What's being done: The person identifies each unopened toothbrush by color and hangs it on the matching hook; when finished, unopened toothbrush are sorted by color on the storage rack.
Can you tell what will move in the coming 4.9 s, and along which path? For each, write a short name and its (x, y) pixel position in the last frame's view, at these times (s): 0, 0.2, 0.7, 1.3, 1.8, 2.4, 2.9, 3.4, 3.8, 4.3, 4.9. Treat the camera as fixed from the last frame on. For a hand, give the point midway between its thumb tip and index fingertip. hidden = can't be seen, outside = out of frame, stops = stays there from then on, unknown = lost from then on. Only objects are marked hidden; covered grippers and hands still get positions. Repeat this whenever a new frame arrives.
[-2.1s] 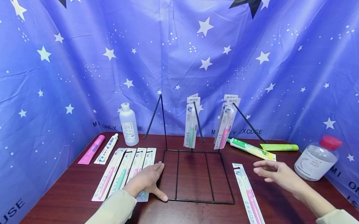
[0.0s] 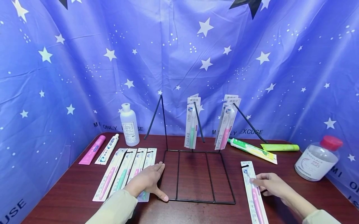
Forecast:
packaged pink toothbrush: (254, 192) (253, 190) (247, 194) (247, 193) (251, 193) (262, 182) (277, 172) (271, 177) (259, 170) (243, 151) (232, 135)
right hand: (255, 183) (258, 179) (253, 185) (249, 190) (252, 187) (268, 172) (290, 171) (284, 176) (271, 168) (253, 148) (241, 132)

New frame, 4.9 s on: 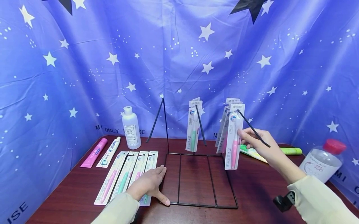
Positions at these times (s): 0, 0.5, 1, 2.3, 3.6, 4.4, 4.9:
packaged pink toothbrush: (234, 138) (231, 133) stops
right hand: (243, 135) (239, 131) (241, 130) (232, 190) (229, 190) stops

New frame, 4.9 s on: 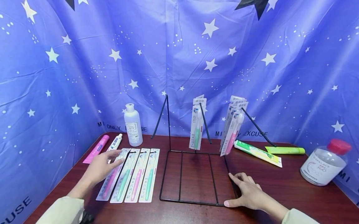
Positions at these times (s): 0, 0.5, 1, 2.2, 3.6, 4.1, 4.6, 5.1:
packaged pink toothbrush: (113, 175) (114, 174) (114, 174) (121, 164) (250, 182) (256, 174) (254, 170) (248, 155)
left hand: (124, 156) (112, 167) (112, 169) (120, 161) (241, 191) (247, 182) (249, 177) (243, 162)

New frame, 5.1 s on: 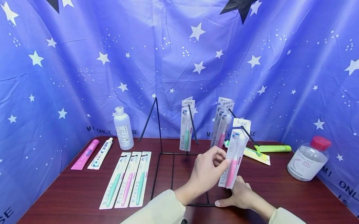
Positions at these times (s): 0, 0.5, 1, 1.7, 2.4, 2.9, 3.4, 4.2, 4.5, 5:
packaged pink toothbrush: (235, 154) (227, 139) (226, 134) (224, 131) stops
left hand: (231, 161) (226, 144) (223, 139) (214, 143) (166, 154) (121, 162) (116, 172) (117, 176) (116, 175) (117, 167)

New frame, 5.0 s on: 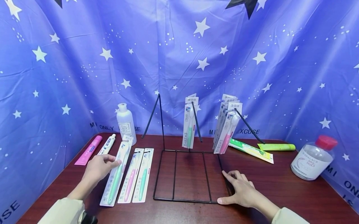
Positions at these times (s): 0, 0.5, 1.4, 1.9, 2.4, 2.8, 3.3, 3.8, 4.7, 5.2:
packaged green toothbrush: (117, 170) (148, 171) (193, 172) (191, 158) (190, 139) (191, 132) (190, 128) stops
left hand: (120, 163) (151, 164) (192, 175) (193, 159) (191, 140) (193, 132) (192, 129) (170, 138) (130, 166) (132, 171)

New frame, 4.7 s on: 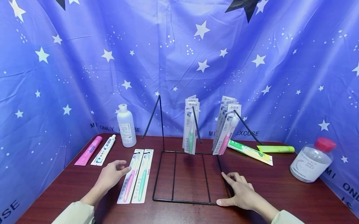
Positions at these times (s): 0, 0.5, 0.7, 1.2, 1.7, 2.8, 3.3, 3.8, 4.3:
packaged pink toothbrush: (131, 175) (131, 175) (131, 175) (129, 172) (126, 163) (218, 180) (245, 170) (243, 166) (238, 153)
left hand: (129, 166) (132, 172) (132, 172) (131, 171) (128, 161) (213, 185) (239, 177) (241, 172) (235, 158)

